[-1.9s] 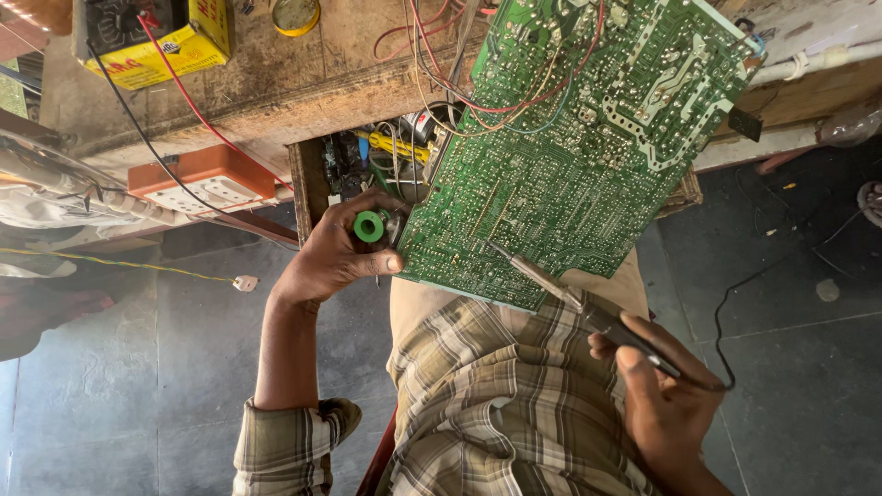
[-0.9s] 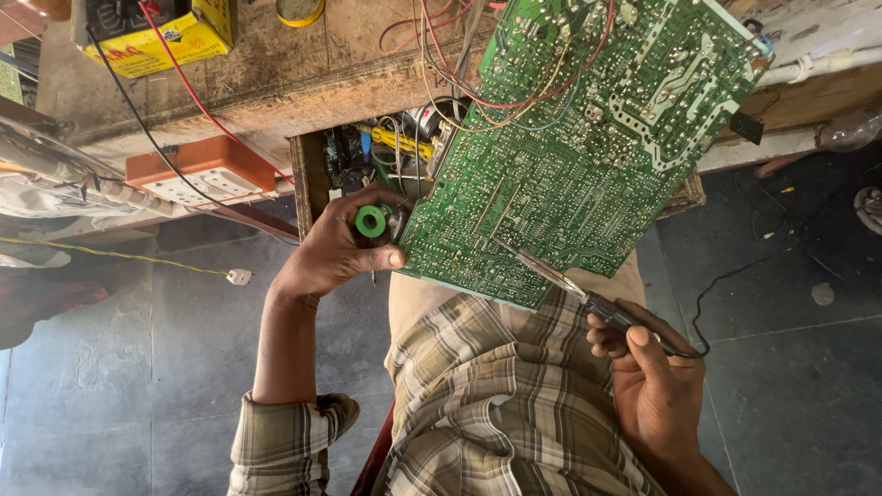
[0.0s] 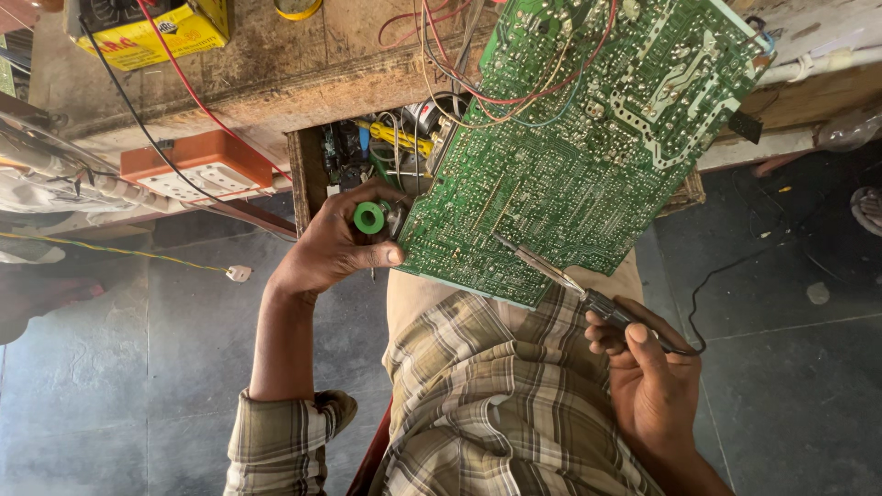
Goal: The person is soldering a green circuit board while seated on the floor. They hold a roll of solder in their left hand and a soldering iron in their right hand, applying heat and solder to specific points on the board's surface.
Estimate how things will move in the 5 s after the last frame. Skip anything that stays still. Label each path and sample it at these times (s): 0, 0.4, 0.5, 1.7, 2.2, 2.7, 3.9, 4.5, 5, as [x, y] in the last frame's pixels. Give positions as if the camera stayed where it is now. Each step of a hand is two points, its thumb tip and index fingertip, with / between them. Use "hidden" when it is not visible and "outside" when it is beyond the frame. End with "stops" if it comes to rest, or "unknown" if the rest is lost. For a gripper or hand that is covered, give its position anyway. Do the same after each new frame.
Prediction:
soldering iron with black handle: [587, 296] [586, 295] [587, 295] [593, 293] [641, 274] [799, 171] [626, 272] [618, 273] [616, 272]
green solder spool: [369, 219] [367, 219] [367, 219] [368, 219] [366, 220] [360, 217] [352, 223] stops
large green circuit board: [576, 145] [575, 143] [575, 143] [574, 143] [568, 137] [553, 140] [542, 137] [535, 145] [532, 143]
left hand: [403, 265]/[412, 206] [403, 264]/[410, 208] [403, 264]/[411, 208] [403, 264]/[411, 208] [402, 264]/[408, 212] [391, 260]/[402, 208] [386, 260]/[395, 210] [389, 269]/[398, 216] [388, 268]/[399, 214]
right hand: [635, 326]/[617, 300] [636, 326]/[616, 298] [637, 326]/[616, 299] [643, 320]/[620, 299] [707, 311]/[679, 290] [877, 222]/[836, 202] [697, 297]/[676, 277] [685, 291]/[663, 272] [683, 289]/[659, 273]

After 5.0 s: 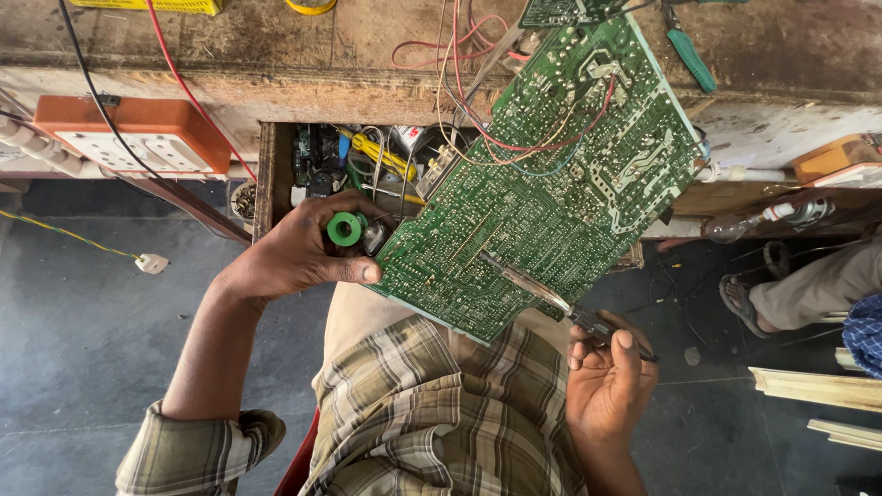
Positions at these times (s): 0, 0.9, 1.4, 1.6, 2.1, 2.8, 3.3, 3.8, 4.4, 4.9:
right hand: [626, 336]/[607, 320] [613, 346]/[600, 322] [623, 350]/[605, 326] [617, 352]/[605, 326] [616, 343]/[603, 319] [620, 346]/[604, 321] [619, 342]/[602, 319] [621, 344]/[602, 322] [619, 346]/[604, 324] [626, 352]/[609, 326]

